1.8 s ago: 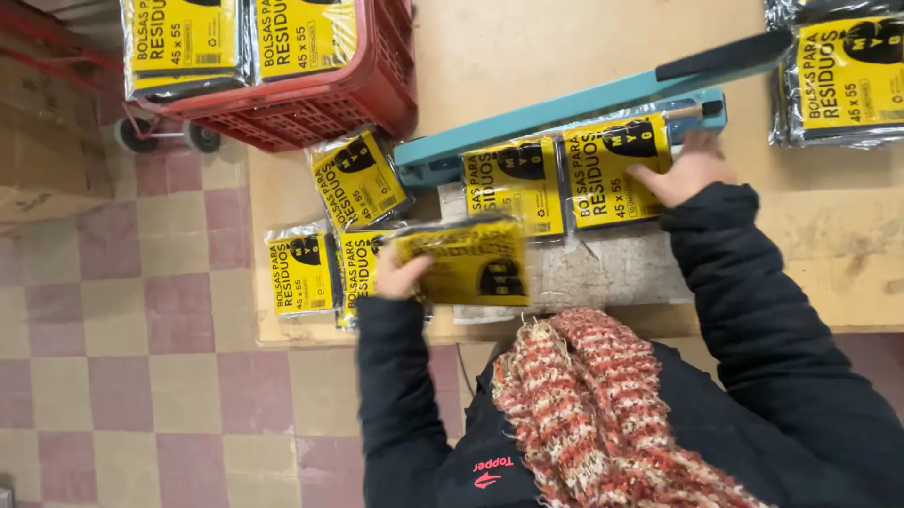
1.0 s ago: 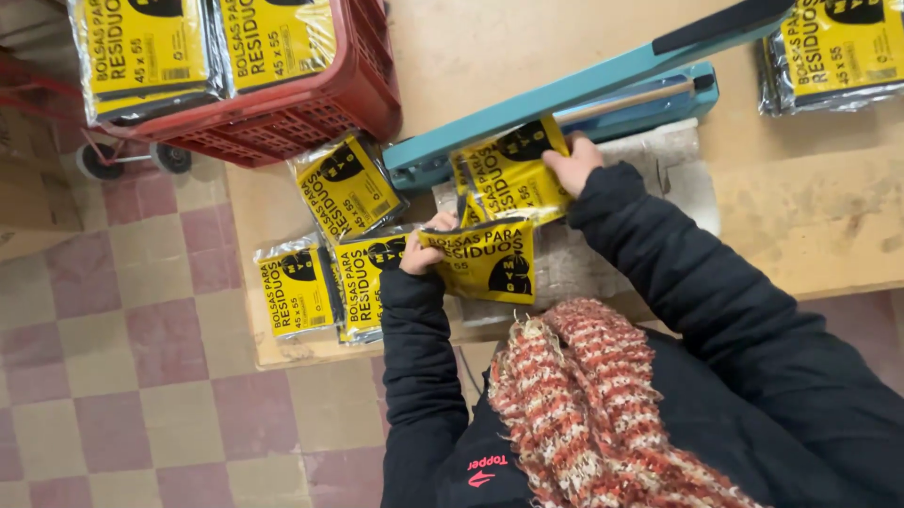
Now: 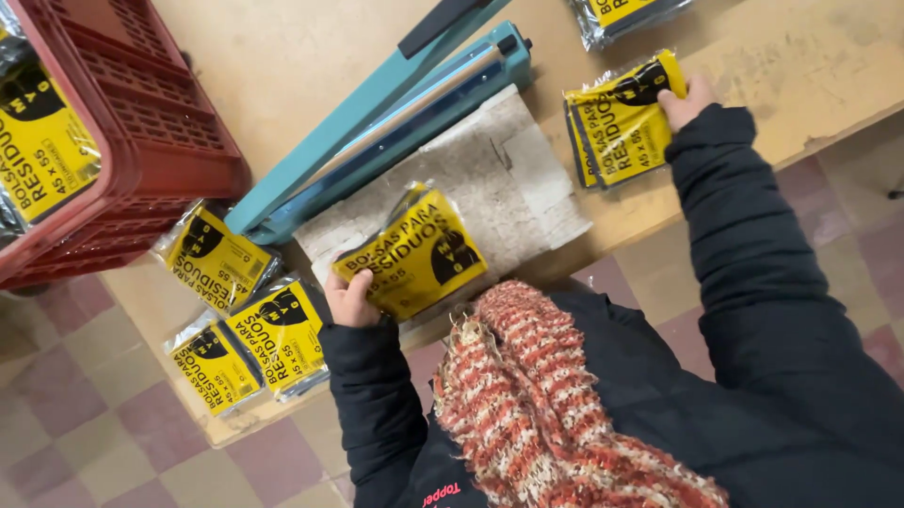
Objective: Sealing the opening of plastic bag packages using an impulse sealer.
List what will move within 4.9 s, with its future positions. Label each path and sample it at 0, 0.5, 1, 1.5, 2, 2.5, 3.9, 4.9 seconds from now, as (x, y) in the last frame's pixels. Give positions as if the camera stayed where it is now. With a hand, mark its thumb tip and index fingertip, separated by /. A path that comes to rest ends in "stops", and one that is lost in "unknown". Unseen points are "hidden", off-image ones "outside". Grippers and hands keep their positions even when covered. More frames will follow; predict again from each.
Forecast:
teal impulse sealer lever: (370, 99) (370, 99) (370, 99) (370, 99) (370, 99) (370, 99) (370, 99) (392, 133)
yellow trash bag pack: (633, 123) (577, 123) (582, 126) (596, 153) stops
yellow trash bag pack: (417, 258) (397, 245) (394, 247) (425, 247) (425, 309) (387, 238) (372, 219) (362, 222)
yellow trash bag pack: hidden hidden hidden hidden hidden (486, 187) (464, 167) (462, 163)
left hand: (369, 274)/(366, 253) (354, 269)/(350, 240) (352, 269)/(350, 241) (379, 296)/(362, 265) (378, 296)/(367, 298) (325, 210)/(317, 215) (412, 221)/(352, 187) (493, 225)/(467, 174)
right hand: (656, 97)/(673, 88) (606, 96)/(617, 85) (620, 96)/(625, 81) (470, 210)/(456, 187) (483, 240)/(466, 243) (498, 112)/(486, 106) (447, 206)/(423, 147) (424, 84)/(445, 61)

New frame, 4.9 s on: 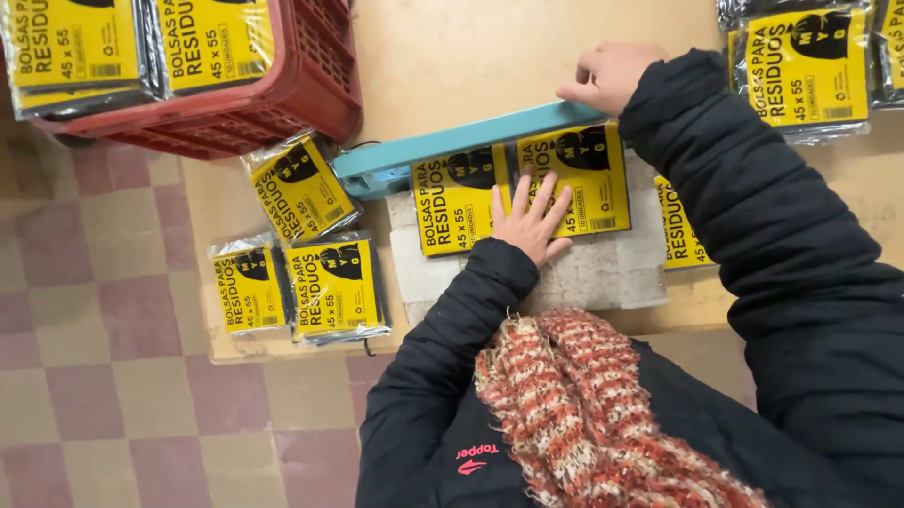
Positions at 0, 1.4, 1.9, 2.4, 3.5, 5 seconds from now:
teal impulse sealer lever: (511, 127) (523, 124) (528, 105) (533, 85) (535, 92) (535, 92)
yellow trash bag pack: (575, 181) (575, 181) (575, 181) (575, 181) (577, 163) (709, 172)
yellow trash bag pack: (247, 288) (267, 293) (260, 276) (260, 235) (457, 302) (470, 275)
left hand: (568, 244)/(566, 188) (243, 298)/(226, 306) (235, 300)/(224, 309) (214, 299)/(198, 307) (420, 283)/(408, 230) (437, 265)/(446, 212)
right hand: (562, 93)/(585, 81) (602, 100)/(621, 84) unknown

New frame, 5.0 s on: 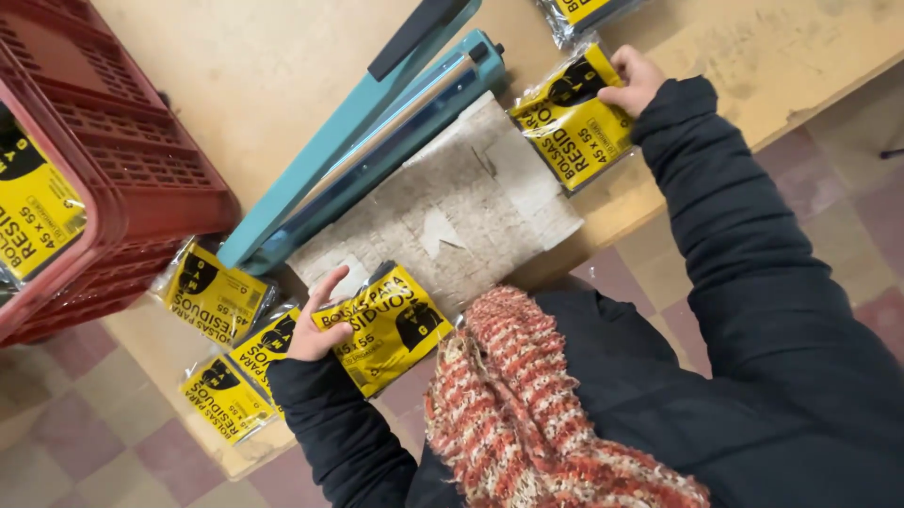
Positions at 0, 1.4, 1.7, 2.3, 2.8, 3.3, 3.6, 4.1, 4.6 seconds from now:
teal impulse sealer lever: (349, 120) (349, 120) (349, 120) (349, 120) (335, 165) (341, 186) (353, 178) (369, 173) (351, 177)
yellow trash bag pack: (576, 119) (575, 151) stops
yellow trash bag pack: (384, 327) (345, 287) (341, 265) (337, 258) (337, 259) (332, 281) stops
yellow trash bag pack: hidden (448, 202) (441, 186) (430, 188) (422, 215) stops
yellow trash bag pack: (229, 398) (229, 398) (229, 398) (229, 398) (229, 398) (229, 398) (229, 398) (233, 400) (286, 386)
left hand: (351, 330)/(343, 273) (295, 261)/(293, 259) (289, 251)/(283, 266) (286, 249)/(284, 264) (286, 254)/(286, 270) (237, 397)/(238, 412) (230, 433)/(229, 440) (223, 414)/(210, 417) (253, 396)/(247, 382)
right hand: (599, 91)/(606, 70) (451, 141)/(453, 135) (447, 124)/(456, 98) (437, 129)/(440, 97) (326, 143)/(338, 119) (394, 140)/(406, 107) (415, 120)/(428, 90) (436, 112)/(447, 91) (414, 114)/(424, 87)

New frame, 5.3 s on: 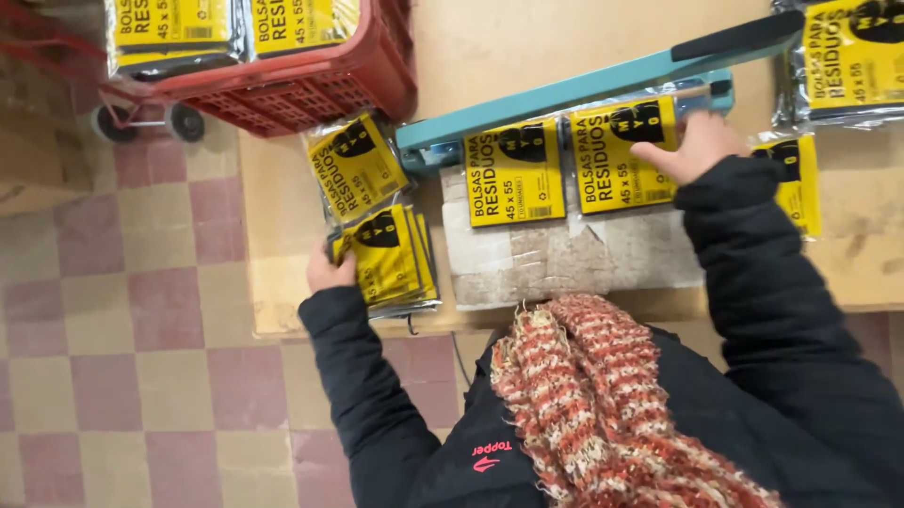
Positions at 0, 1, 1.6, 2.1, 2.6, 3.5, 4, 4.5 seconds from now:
yellow trash bag pack: (514, 172) (529, 153) hidden hidden hidden hidden hidden hidden
yellow trash bag pack: (624, 155) (544, 185) (752, 199) (768, 199) stops
yellow trash bag pack: (379, 254) (497, 229) (457, 226) (519, 245) (497, 265) (496, 209) (501, 196) (502, 193)
yellow trash bag pack: hidden hidden hidden hidden (653, 232) (598, 185) (604, 177) (608, 177)
left hand: (350, 254)/(337, 242) (471, 220)/(482, 187) (435, 221)/(434, 203) (467, 222)/(477, 211) (445, 265)/(456, 252) (443, 169)/(428, 181) (448, 171)/(437, 181) (524, 204)/(489, 151)
right hand: (639, 152)/(678, 127) (549, 158)/(563, 150) (784, 184)/(807, 173) (595, 198)/(581, 199) (638, 257)/(639, 252) (644, 114)/(651, 114) (649, 113)/(666, 109) (572, 201)/(575, 144)

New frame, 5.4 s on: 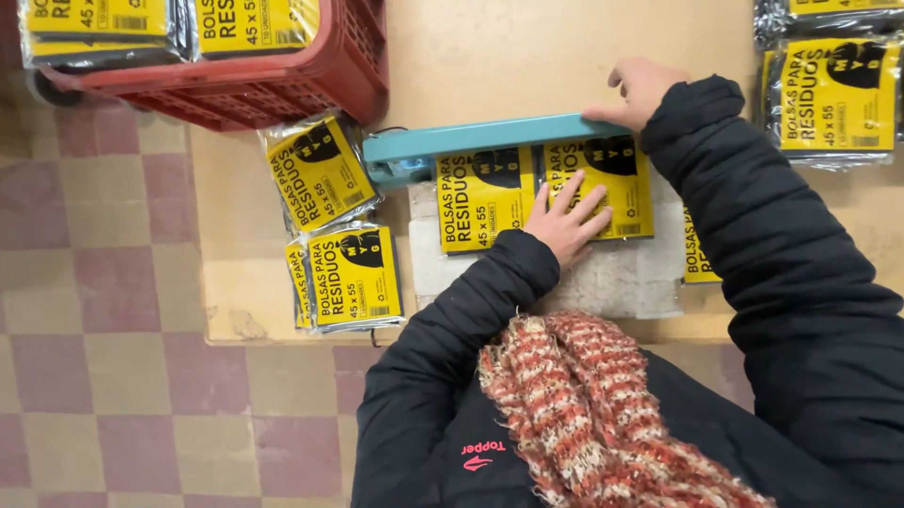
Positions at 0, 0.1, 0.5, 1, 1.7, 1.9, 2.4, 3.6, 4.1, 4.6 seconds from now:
teal impulse sealer lever: (534, 131) (533, 128) (531, 132) (531, 133) (514, 126) (506, 129) (576, 100) (594, 91) stops
yellow trash bag pack: (597, 188) (597, 188) (597, 188) (597, 188) (597, 188) (597, 188) (597, 188) (525, 173) (748, 207) (760, 208)
yellow trash bag pack: (355, 275) (355, 275) (357, 282) (377, 278) (377, 275) (376, 273) (451, 279) (484, 272) (482, 265) (527, 242)
left hand: (587, 247)/(609, 208) (591, 255)/(607, 214) (340, 263)/(311, 259) (365, 268)/(333, 269) (361, 264)/(338, 250) (356, 260)/(339, 252) (421, 251)/(419, 191) (460, 247)/(470, 192) (459, 250)/(474, 200) (471, 226)/(476, 205)
right hand: (589, 114)/(617, 81) (591, 115)/(619, 84) (622, 118)/(648, 89) (620, 118)/(644, 94) (601, 103)/(626, 81) (583, 103)/(612, 81) (646, 95)/(648, 100) (543, 155)/(550, 132) (770, 195)/(788, 166) (579, 225)/(569, 213)

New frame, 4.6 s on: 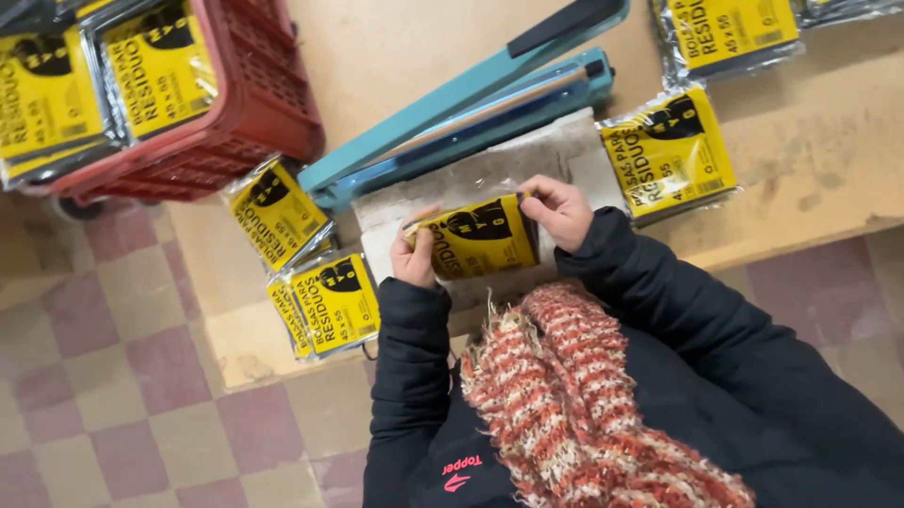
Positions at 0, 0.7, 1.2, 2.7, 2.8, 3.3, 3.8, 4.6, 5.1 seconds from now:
teal impulse sealer lever: (466, 89) (466, 89) (466, 89) (466, 89) (466, 89) (461, 113) (454, 132) (464, 120) (460, 118)
yellow trash bag pack: (477, 237) (442, 266) (438, 220) (436, 195) (433, 197) (426, 200) stops
yellow trash bag pack: hidden (535, 223) (536, 176) (531, 152) (527, 162) stops
pair of yellow trash bag packs: (336, 302) (336, 302) (336, 302) (336, 302) (336, 302) (336, 302) (336, 302) (347, 304) (347, 319)
left hand: (430, 233)/(431, 212) (384, 227)/(388, 226) (377, 193)/(368, 205) (376, 186)/(365, 201) (374, 185)/(363, 200) (474, 198)/(445, 175) (490, 224)/(454, 199) (331, 296)/(308, 301) (326, 321)/(322, 300)
right hand: (527, 208)/(517, 199) (570, 145)/(570, 150) (551, 102)/(556, 100) (512, 210)/(500, 153) (504, 177)/(500, 133) (510, 72)/(531, 37) (515, 94)/(537, 55) (546, 82)/(567, 50) (527, 79)/(557, 47)

